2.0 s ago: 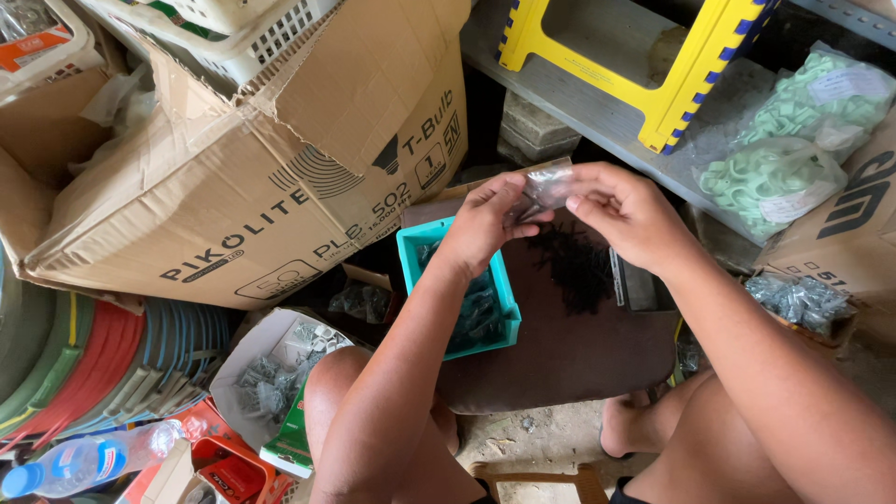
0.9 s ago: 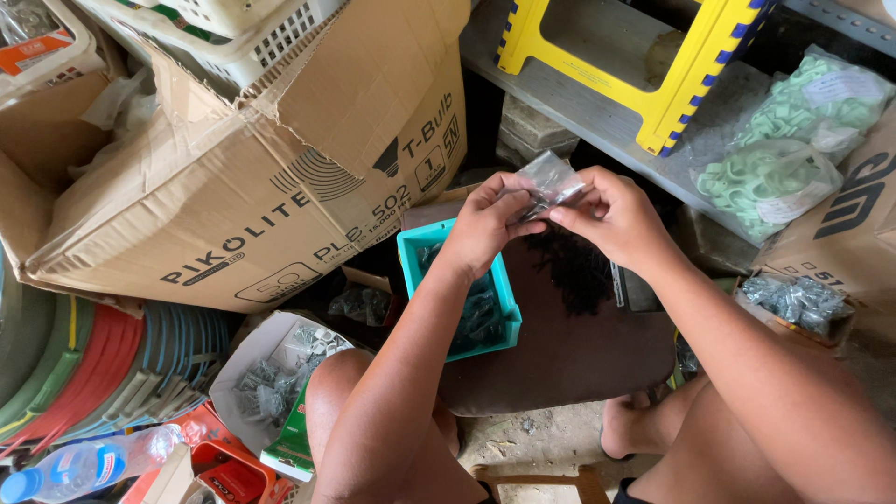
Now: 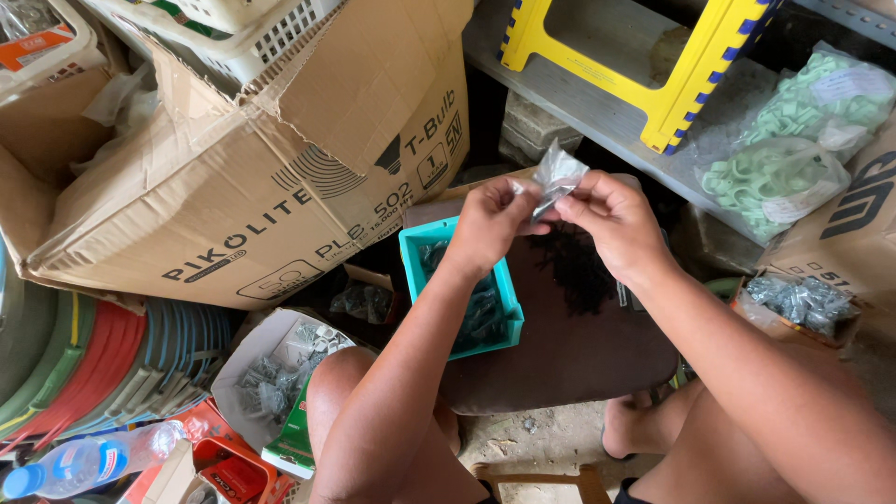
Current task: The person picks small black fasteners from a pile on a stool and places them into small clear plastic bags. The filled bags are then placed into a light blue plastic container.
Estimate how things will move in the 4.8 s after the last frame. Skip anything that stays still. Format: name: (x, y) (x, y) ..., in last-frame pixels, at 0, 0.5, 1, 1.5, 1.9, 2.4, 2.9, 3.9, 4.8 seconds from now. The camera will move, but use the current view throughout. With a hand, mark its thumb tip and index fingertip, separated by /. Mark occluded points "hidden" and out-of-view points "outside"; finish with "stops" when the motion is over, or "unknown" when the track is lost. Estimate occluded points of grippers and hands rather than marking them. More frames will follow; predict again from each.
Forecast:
small clear plastic bag: (554, 178) (554, 175) (556, 174) (564, 184) (561, 185) (558, 198) (541, 184) stops
left hand: (536, 188)/(540, 195) (532, 179)/(538, 183) (538, 188)/(534, 184) (547, 194)/(543, 187) (554, 198)/(550, 194) (526, 177)/(543, 181) (500, 169)/(518, 171) (494, 168)/(504, 178) (497, 166)/(506, 177)
right hand: (554, 200)/(556, 184) (571, 188)/(572, 173) (578, 192)/(582, 177) (568, 205)/(567, 189) (564, 200)/(560, 188) (561, 206)/(568, 204) (574, 200)/(575, 196) (564, 259)/(564, 237) (590, 311)/(563, 267)

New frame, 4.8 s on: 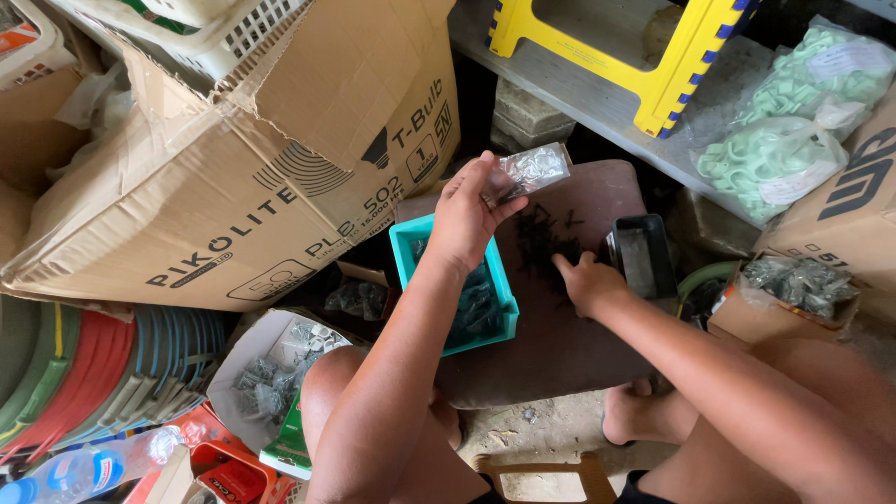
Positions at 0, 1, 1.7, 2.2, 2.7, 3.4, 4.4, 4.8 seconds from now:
small black screw: hidden (562, 217) (600, 152) hidden hidden hidden hidden hidden
small black screw: hidden hidden hidden hidden hidden hidden (588, 158) (573, 170)
left hand: (487, 157)/(497, 168) (486, 157)/(496, 170) (492, 159)/(503, 170) (504, 161)/(516, 171) (503, 163)/(516, 175) (487, 153)/(501, 166) (499, 159)/(511, 173) (507, 160)/(516, 170)
right hand: (588, 301)/(560, 257) (563, 226)/(566, 217) (608, 153)/(616, 138) (552, 190)/(544, 175) (568, 197)/(564, 179) (577, 306)/(573, 306) (601, 159)/(600, 143) (590, 168)/(578, 162)

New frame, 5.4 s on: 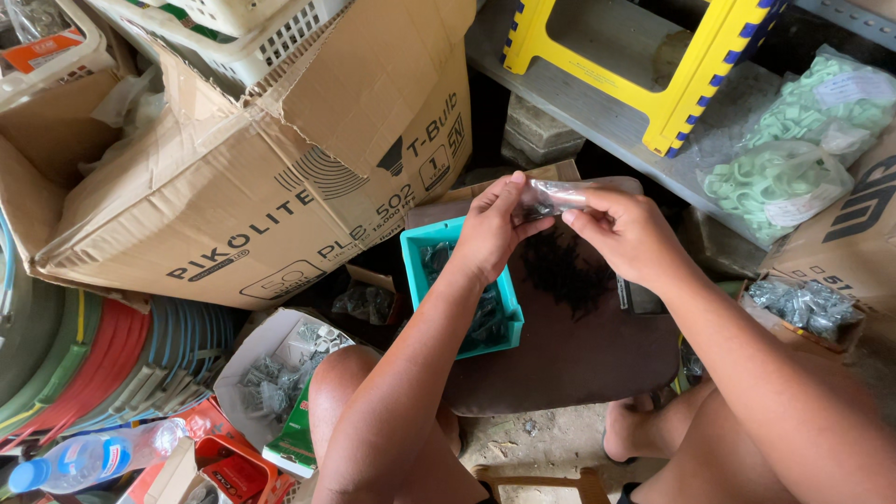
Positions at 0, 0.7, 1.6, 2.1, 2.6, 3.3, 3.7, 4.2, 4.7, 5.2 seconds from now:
small clear plastic bag: (553, 199) (540, 187) (536, 186) (537, 183) (540, 184) (543, 195) (542, 194) (532, 181) stops
left hand: (519, 177)/(531, 186) (499, 168)/(510, 180) (492, 167)/(506, 177) (492, 166)/(504, 178) (500, 166)/(513, 180) (511, 169)/(528, 178) (508, 170)/(520, 182) (490, 162)/(505, 175) stops
right hand: (566, 213)/(555, 197) (603, 182)/(593, 172) (564, 241)/(557, 235) (599, 163)/(595, 156) (585, 179)/(581, 170) (552, 213)/(534, 193) (560, 210)/(554, 189) (550, 251)/(550, 256) (546, 279)/(542, 277) (546, 262)/(547, 259)

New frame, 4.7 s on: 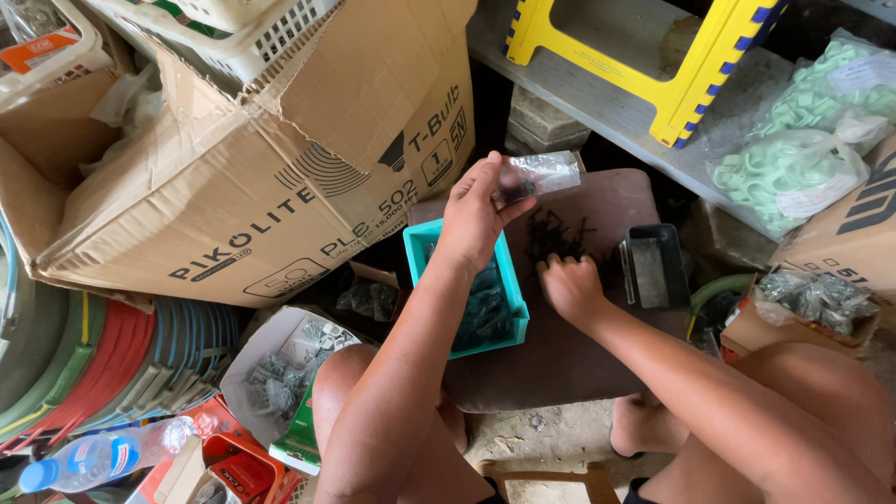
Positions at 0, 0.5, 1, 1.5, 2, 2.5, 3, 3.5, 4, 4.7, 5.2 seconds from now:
small black screw: hidden hidden hidden hidden hidden hidden hidden hidden hidden (614, 141) (590, 173)
left hand: (494, 156)/(509, 168) (495, 156)/(508, 167) (491, 153)/(507, 166) (510, 158)/(522, 167) (516, 162)/(534, 168) (498, 159)/(514, 166) (496, 158)/(509, 166) (496, 156)/(509, 165) (489, 153)/(502, 164) (497, 152)/(511, 166) (505, 157)/(517, 169)
right hand: (552, 273)/(547, 272) (552, 256)/(553, 254) (594, 177)/(592, 168) (597, 164)/(589, 154) (549, 211)/(536, 188) (609, 162)/(593, 150) (566, 261)/(567, 258) (566, 259)/(564, 256) (579, 193)/(578, 181) (612, 162)/(620, 127) (605, 164)/(614, 144)

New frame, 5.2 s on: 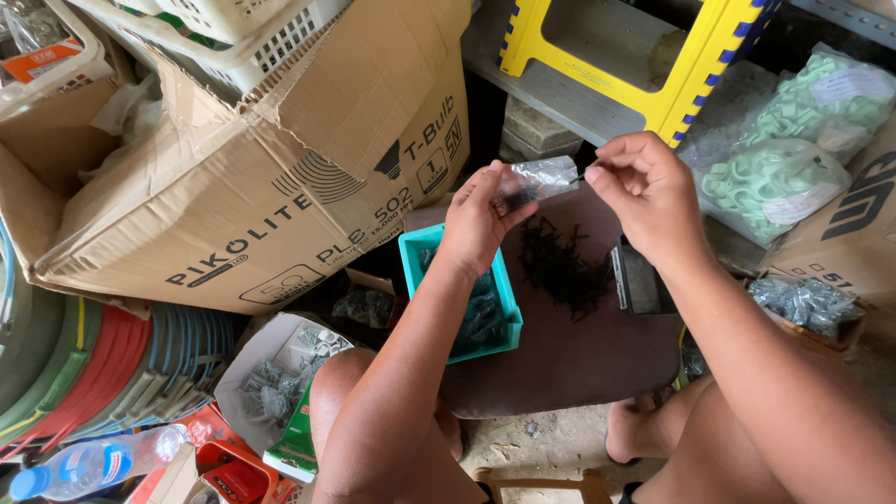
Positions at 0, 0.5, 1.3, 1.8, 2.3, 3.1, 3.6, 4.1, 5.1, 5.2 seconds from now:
right hand: (592, 171)/(601, 151) (556, 195)/(546, 172) (589, 174)/(577, 163) (554, 243)/(550, 250) (540, 259)/(544, 263) (587, 162)/(583, 151) (562, 181)/(555, 169) (540, 207)/(528, 189) (566, 194)/(564, 184) (550, 224)/(546, 216)

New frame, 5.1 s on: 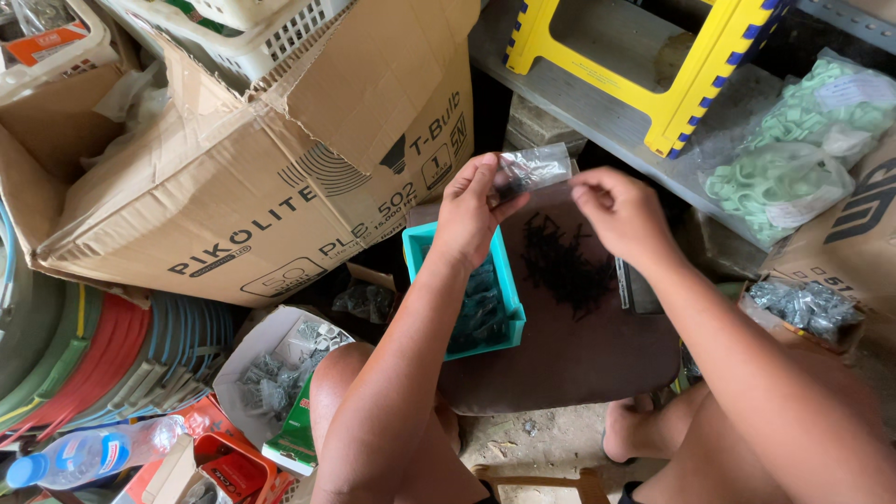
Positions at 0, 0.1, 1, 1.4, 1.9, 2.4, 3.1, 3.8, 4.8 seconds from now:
small clear plastic bag: (532, 169) (534, 170) (537, 169) (541, 166) (554, 171) (555, 180) (539, 175) stops
left hand: (490, 159)/(502, 162) (492, 160)/(504, 160) (492, 162)/(505, 162) (498, 154)/(511, 156) (514, 159)/(528, 162) (518, 160)/(533, 159) (495, 159)/(511, 164) stops
right hand: (574, 191)/(572, 180) (556, 221)/(552, 213) (541, 243)/(541, 232) (621, 147)/(629, 132) (568, 179)/(566, 165) (551, 201)/(542, 176) (588, 189)/(586, 179) (567, 276)/(566, 263) (604, 163)/(602, 159)

